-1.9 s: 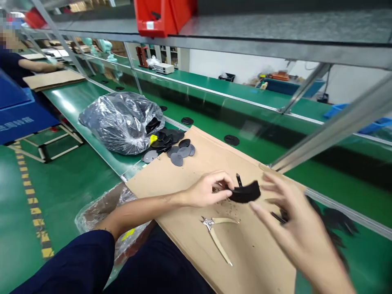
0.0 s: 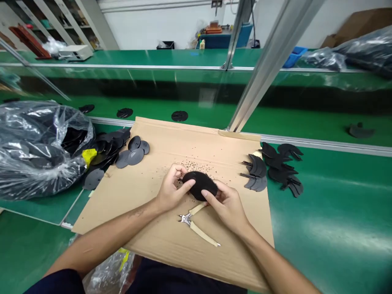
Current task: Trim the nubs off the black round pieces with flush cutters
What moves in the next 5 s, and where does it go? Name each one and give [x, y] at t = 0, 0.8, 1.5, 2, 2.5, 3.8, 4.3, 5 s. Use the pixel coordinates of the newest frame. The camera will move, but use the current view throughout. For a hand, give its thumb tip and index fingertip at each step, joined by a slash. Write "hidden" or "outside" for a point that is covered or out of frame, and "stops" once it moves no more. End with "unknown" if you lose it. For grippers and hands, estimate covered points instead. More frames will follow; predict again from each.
cream-handled flush cutters: [195, 222] [195, 222] [195, 222] [195, 222] [195, 222] [230, 165] [202, 189] [202, 192]
black curved piece with stem: [205, 190] [204, 190] [200, 198] [200, 200] [190, 180] [185, 172] [179, 187] [172, 188]
black round disc: [195, 182] [196, 185] [194, 198] [195, 199] [183, 178] [176, 166] [177, 176] [174, 180]
left hand: [192, 179]/[187, 172] [196, 187]/[193, 181] [200, 200]/[209, 186] [202, 202]/[208, 194] [192, 181]/[196, 172] [184, 168]/[182, 161] [180, 181]/[183, 174] [176, 181]/[184, 173]
right hand: [201, 190]/[201, 191] [200, 190]/[202, 190] [204, 196]/[197, 199] [200, 198]/[204, 205] [194, 211]/[195, 176] [240, 162]/[218, 164] [203, 196]/[197, 177] [203, 200]/[194, 183]

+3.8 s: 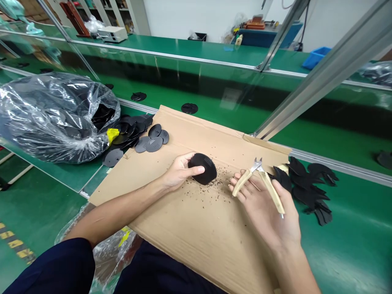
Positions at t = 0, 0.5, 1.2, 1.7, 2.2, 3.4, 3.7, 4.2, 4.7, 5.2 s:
cream-handled flush cutters: [258, 177] [223, 195] [223, 198] [229, 186] [228, 186] [222, 190] [227, 188] [233, 183] [245, 185] [244, 189]
black curved piece with stem: [206, 173] [197, 186] [189, 186] [196, 191] [201, 177] [201, 171] [197, 174] [207, 174] [214, 179] [211, 173]
black round disc: [200, 165] [198, 176] [194, 179] [200, 183] [200, 166] [202, 168] [192, 170] [201, 168] [220, 177] [218, 170]
left hand: [207, 168]/[204, 161] [202, 181]/[203, 174] [197, 180]/[204, 173] [208, 185]/[215, 174] [204, 165]/[204, 160] [205, 169]/[204, 168] [203, 167]/[206, 162] [206, 166]/[205, 161] [207, 178]/[213, 184] [201, 171]/[209, 179]
right hand: [271, 176]/[244, 172] [221, 203]/[218, 181] [221, 206]/[214, 186] [230, 189]/[229, 171] [227, 191]/[229, 171] [221, 194]/[220, 179] [224, 191]/[226, 176] [229, 188]/[232, 173] [251, 186]/[236, 174] [253, 189]/[224, 182]

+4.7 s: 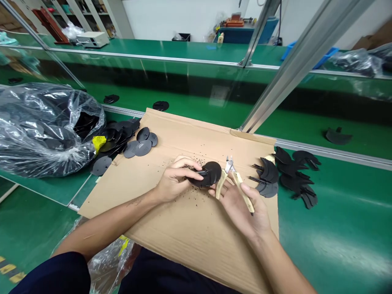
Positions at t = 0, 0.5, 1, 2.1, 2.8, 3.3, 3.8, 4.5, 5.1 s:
cream-handled flush cutters: [231, 177] [230, 181] [222, 185] hidden [183, 227] stops
black curved piece with stem: [205, 176] [201, 170] [204, 169] [200, 119] [189, 111] stops
black round disc: [211, 172] [208, 166] [212, 165] [200, 119] [189, 111] stops
black curved piece with stem: hidden hidden hidden [340, 142] [326, 140] [305, 149] [271, 162] [213, 175] [207, 192]
black round disc: [143, 148] [143, 148] [143, 148] [143, 148] [143, 148] [143, 148] [143, 148] [188, 153] [203, 186]
left hand: [196, 174]/[202, 180] [189, 169]/[198, 175] [192, 173]/[200, 163] [204, 118]/[205, 117] [177, 157]/[182, 155] [176, 147]/[181, 146] [174, 148]/[180, 143] [189, 151]/[194, 142] [204, 182]/[217, 174]
right hand: [237, 178]/[222, 168] [239, 180]/[212, 177] [228, 187]/[211, 179] [174, 232]/[176, 226] [318, 143]/[322, 139] unknown

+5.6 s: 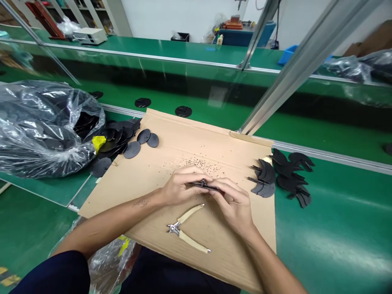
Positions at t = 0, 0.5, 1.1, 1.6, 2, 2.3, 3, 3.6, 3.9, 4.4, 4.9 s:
cream-handled flush cutters: [184, 229] [184, 229] [184, 229] [184, 229] [184, 229] [184, 229] [184, 229] [184, 229] [184, 229] [184, 229] [187, 216]
black curved piece with stem: [207, 187] [206, 193] [207, 194] [205, 194] [206, 189] [206, 190] [204, 192] [205, 196] [204, 196] [187, 159] [182, 158]
black round disc: [199, 184] [200, 190] [200, 192] [200, 192] [201, 188] [199, 190] [197, 190] [197, 194] [198, 195] [182, 152] [181, 155]
left hand: [208, 189]/[214, 180] [209, 192]/[217, 187] [211, 197]/[214, 189] [210, 198]/[216, 189] [206, 189]/[203, 185] [209, 194]/[199, 191] [210, 200]/[211, 186] [211, 201]/[213, 194] [210, 200]/[214, 194] [188, 153]/[186, 148] [187, 149]/[188, 146]
right hand: [211, 188]/[204, 185] [212, 193]/[201, 187] [210, 194]/[203, 190] [210, 194]/[201, 190] [206, 190]/[201, 188] [208, 191]/[202, 189] [209, 193]/[201, 191] [208, 196]/[200, 190] [208, 196]/[200, 192] [189, 229]/[194, 197] [193, 224]/[186, 202]

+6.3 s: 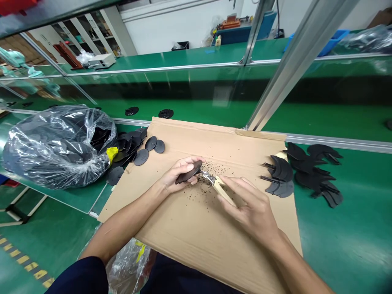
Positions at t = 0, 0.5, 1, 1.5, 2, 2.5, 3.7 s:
cream-handled flush cutters: [217, 185] [224, 178] [216, 183] [216, 184] [217, 181] [222, 176] [188, 230]
black curved piece with stem: [189, 172] [199, 185] [193, 165] [196, 170] [198, 169] [193, 190] [223, 120]
black round disc: [190, 170] [201, 176] [192, 163] [196, 166] [198, 166] [195, 178] [223, 119]
left hand: [195, 164]/[201, 161] [207, 173]/[206, 165] [193, 158]/[195, 151] [197, 164]/[197, 162] [197, 164]/[193, 163] [197, 172]/[207, 165] [213, 120]/[219, 121]
right hand: [222, 192]/[217, 174] [227, 183]/[226, 165] [218, 189]/[219, 171] [220, 189]/[218, 171] [223, 187]/[218, 171] [227, 181]/[227, 166] [193, 243]/[201, 224]

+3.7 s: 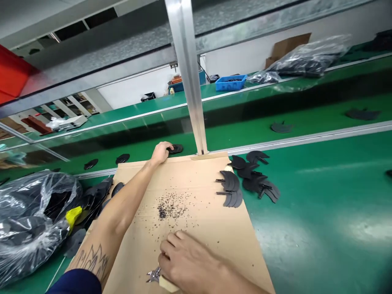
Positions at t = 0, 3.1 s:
cream-handled flush cutters: [163, 278] [148, 257]
black curved piece with stem: [175, 149] [163, 164]
black round disc: [175, 149] [163, 164]
left hand: [168, 151]/[173, 150] outside
right hand: [162, 292]/[169, 262] [262, 282]/[256, 275]

